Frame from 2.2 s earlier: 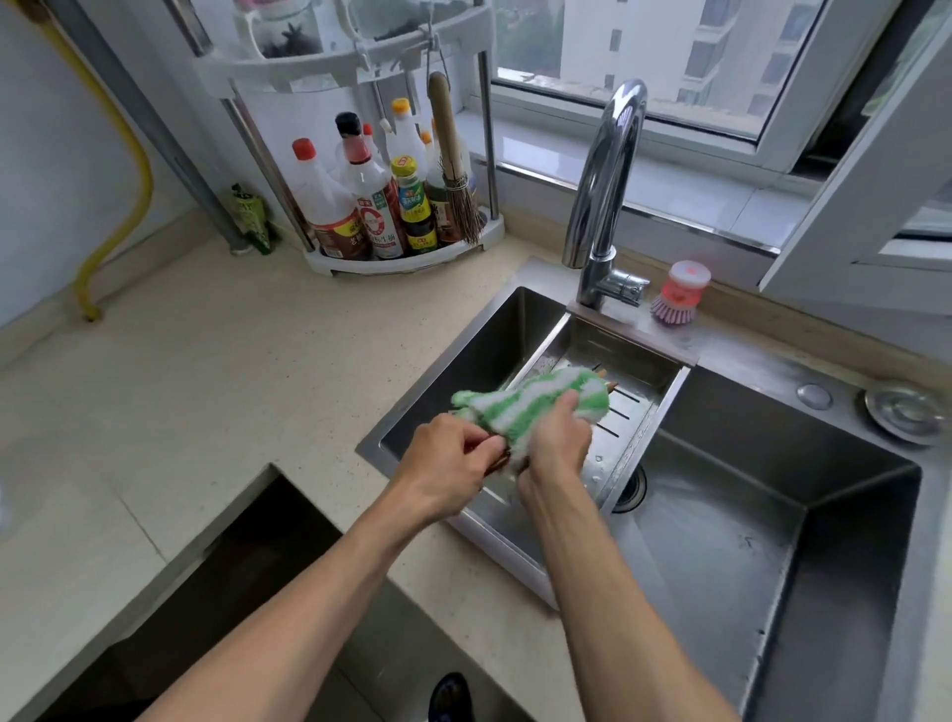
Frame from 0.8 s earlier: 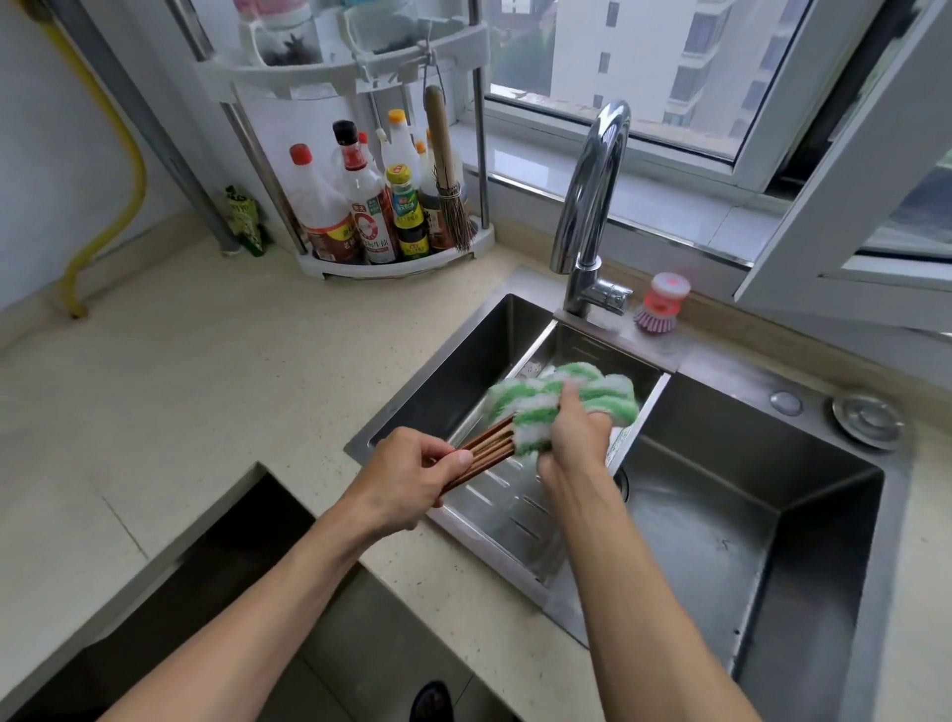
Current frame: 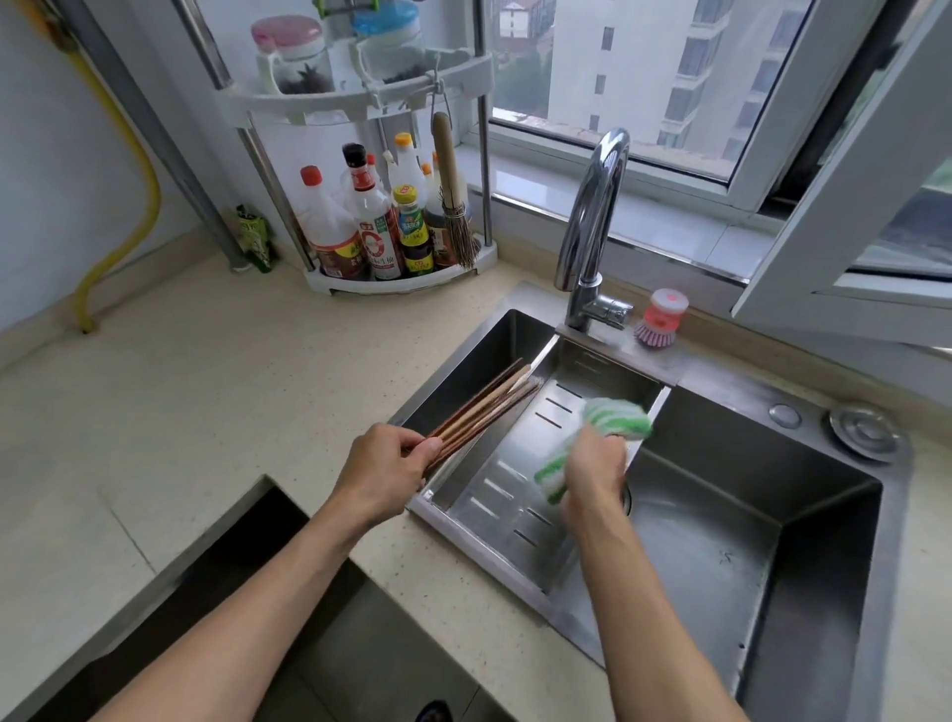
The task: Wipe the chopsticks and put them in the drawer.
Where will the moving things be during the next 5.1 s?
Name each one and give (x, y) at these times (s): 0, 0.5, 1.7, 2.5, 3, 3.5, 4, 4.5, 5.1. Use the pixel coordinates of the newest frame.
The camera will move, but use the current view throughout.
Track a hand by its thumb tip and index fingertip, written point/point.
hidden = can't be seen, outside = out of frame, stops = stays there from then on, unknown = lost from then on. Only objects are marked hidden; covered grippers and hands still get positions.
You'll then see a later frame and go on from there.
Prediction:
bundle of brown wooden chopsticks: (473, 417) (523, 446) (516, 499) (529, 501) (515, 475) (538, 506) (524, 491) (423, 410) (498, 418)
green and white striped cloth: (598, 435) (535, 424) (497, 477) (509, 493) (545, 506) (533, 499) (505, 477) (566, 425) (489, 422)
left hand: (441, 436)/(442, 453) (495, 466)/(494, 495) (457, 356)/(461, 360) (479, 426)/(468, 419) (449, 422)/(446, 431) (490, 472)/(477, 498) (484, 465)/(459, 493) (382, 414)/(366, 451) (473, 438)/(456, 479)
right hand: (578, 432)/(566, 435) (511, 411)/(512, 419) (490, 486)/(482, 494) (496, 451)/(498, 503) (524, 515)/(548, 518) (509, 502)/(536, 504) (492, 498)/(506, 496) (557, 417)/(548, 416) (489, 409)/(507, 417)

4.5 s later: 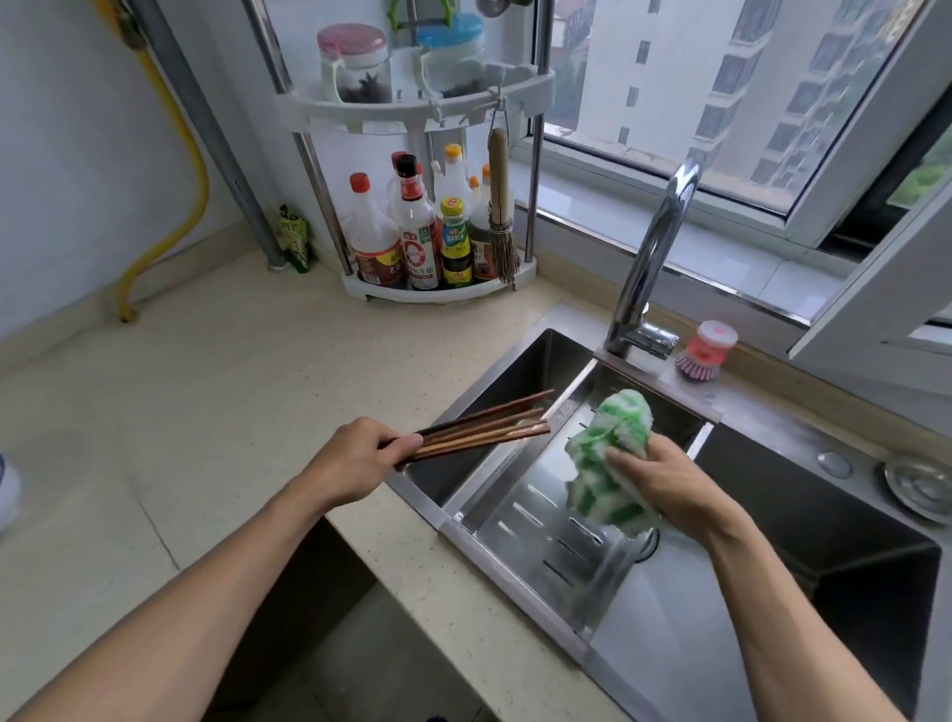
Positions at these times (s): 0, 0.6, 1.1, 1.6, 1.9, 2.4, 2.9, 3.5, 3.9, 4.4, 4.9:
bundle of brown wooden chopsticks: (466, 432) (544, 447) (527, 453) (520, 451) (506, 452) (517, 476) (496, 469) (480, 462) (468, 442) (413, 455) (279, 605)
green and white striped cloth: (611, 459) (531, 448) (526, 437) (567, 417) (518, 442) (557, 445) (556, 428) (545, 425) (489, 428) (421, 458) (343, 514)
left hand: (423, 433)/(406, 470) (516, 466)/(498, 508) (502, 464)/(496, 512) (500, 460)/(490, 475) (473, 466)/(465, 491) (483, 479)/(458, 518) (454, 487)/(452, 512) (443, 481)/(439, 500) (442, 459)/(436, 478) (389, 481)/(369, 514) (249, 654)/(244, 716)
right hand: (603, 449)/(592, 447) (533, 435)/(549, 444) (518, 429)/(518, 432) (556, 404)/(557, 400) (512, 431)/(504, 423) (545, 427)/(549, 450) (551, 407)/(551, 416) (526, 403)/(529, 411) (469, 415)/(473, 415) (405, 445)/(401, 447) (326, 514)/(325, 510)

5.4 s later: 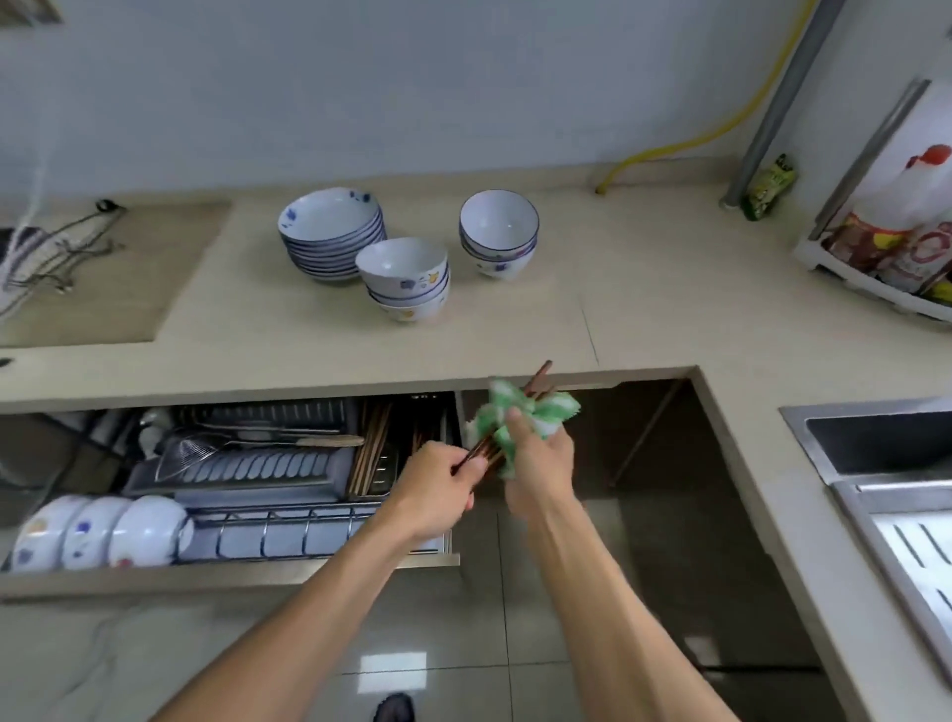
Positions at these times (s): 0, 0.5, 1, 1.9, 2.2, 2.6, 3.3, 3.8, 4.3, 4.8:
bundle of brown wooden chopsticks: (495, 432) (333, 461) (394, 443) (416, 448) stops
green and white striped cloth: (521, 417) (457, 435) (431, 468) (478, 438) (619, 430) outside outside outside hidden hidden
left hand: (480, 457)/(476, 492) (306, 486)/(310, 513) (397, 463)/(398, 466) (466, 437)/(483, 423) (617, 479)/(626, 466) outside outside outside outside outside
right hand: (508, 421)/(508, 413) (447, 422)/(467, 423) (427, 464)/(435, 457) (485, 441)/(478, 424) (619, 416)/(610, 409) outside outside outside outside outside

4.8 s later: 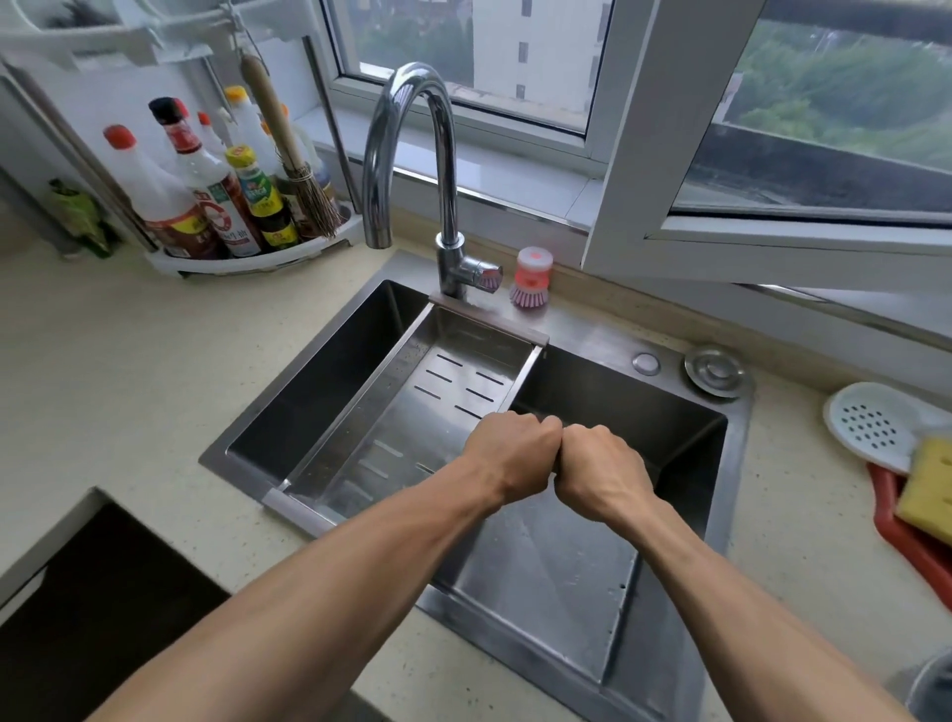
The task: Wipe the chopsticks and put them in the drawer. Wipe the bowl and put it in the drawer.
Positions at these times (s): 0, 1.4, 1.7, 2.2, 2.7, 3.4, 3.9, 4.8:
green and white striped cloth: hidden outside outside outside outside outside (290, 418) (368, 376)
white bowl with cartoon prints: outside outside outside outside outside outside (173, 386) (286, 361)
left hand: (533, 443)/(540, 430) outside outside outside outside outside (85, 363)/(108, 379) (268, 305)/(247, 311)
right hand: (576, 469)/(562, 467) outside outside outside outside outside (282, 392)/(259, 400) (369, 395)/(367, 328)

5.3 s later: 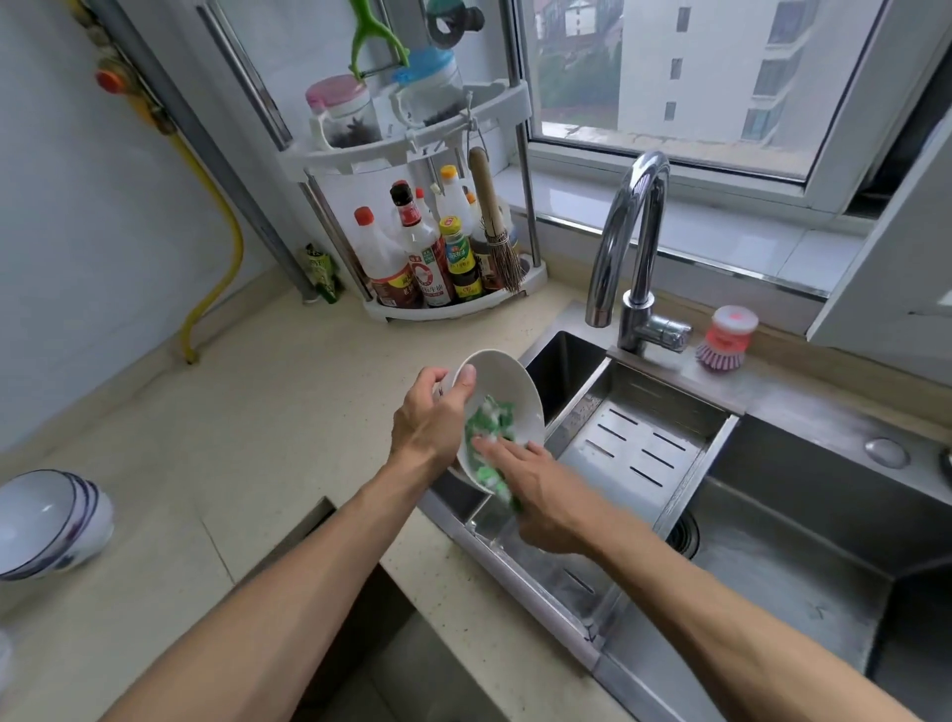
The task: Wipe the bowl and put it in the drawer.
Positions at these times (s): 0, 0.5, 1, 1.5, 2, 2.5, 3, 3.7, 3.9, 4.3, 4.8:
green and white striped cloth: (492, 441) (483, 453) (497, 424) (469, 430) (470, 451) (452, 437) (460, 433) (459, 424) (453, 434) (471, 427) (460, 419)
white bowl with cartoon prints: (494, 418) (500, 414) (498, 390) (483, 394) (480, 416) (475, 401) (448, 408) (459, 384) (461, 390) (454, 404) (467, 457)
left hand: (466, 361)/(461, 382) (469, 362)/(473, 387) (472, 379)/(464, 376) (452, 375)/(461, 381) (447, 386)/(451, 406) (440, 405)/(437, 401) (419, 396)/(408, 390) (443, 387)/(440, 389) (424, 384)/(430, 394) (423, 396)/(429, 410) (439, 419)/(444, 429)
right hand: (514, 499)/(470, 425) (489, 508)/(442, 441) (504, 458)/(496, 446) (480, 477)/(434, 418) (496, 497)/(441, 450) (460, 481)/(442, 455) (487, 475)/(434, 427) (478, 454)/(460, 443) (474, 470)/(431, 438) (506, 468)/(443, 425) (523, 454)/(448, 423)

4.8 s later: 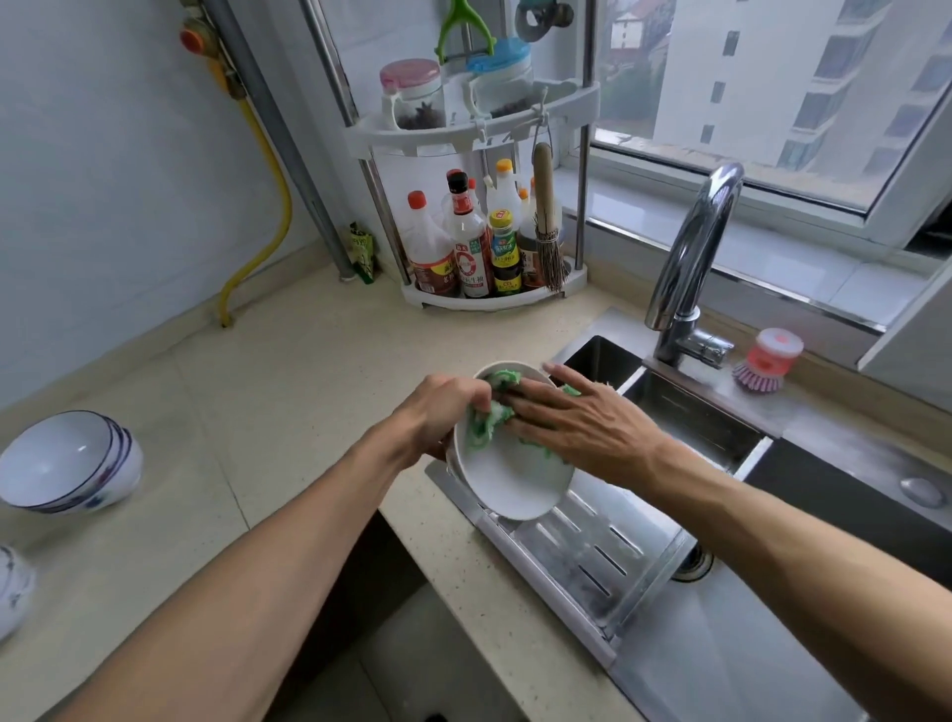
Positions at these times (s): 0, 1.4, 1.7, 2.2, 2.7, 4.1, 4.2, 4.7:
green and white striped cloth: (503, 406) (596, 402) (562, 411) (553, 404) (586, 439) (586, 440) (594, 436) (550, 400)
white bowl with cartoon prints: (512, 444) (543, 443) (542, 447) (532, 445) (553, 439) (554, 437) (558, 432) (533, 438)
left hand: (490, 403)/(489, 414) (562, 467)/(552, 459) (571, 459)/(562, 452) (562, 451)/(561, 446) (572, 453)/(565, 451) (574, 465)/(561, 450) (571, 465)/(555, 450) (557, 458)/(554, 445)
right hand: (560, 448)/(493, 408) (570, 430)/(592, 363) (568, 380)/(550, 359) (550, 404)/(533, 374) (580, 392)/(551, 401) (572, 387)/(542, 382) (582, 389)/(552, 389) (549, 388)/(527, 371)

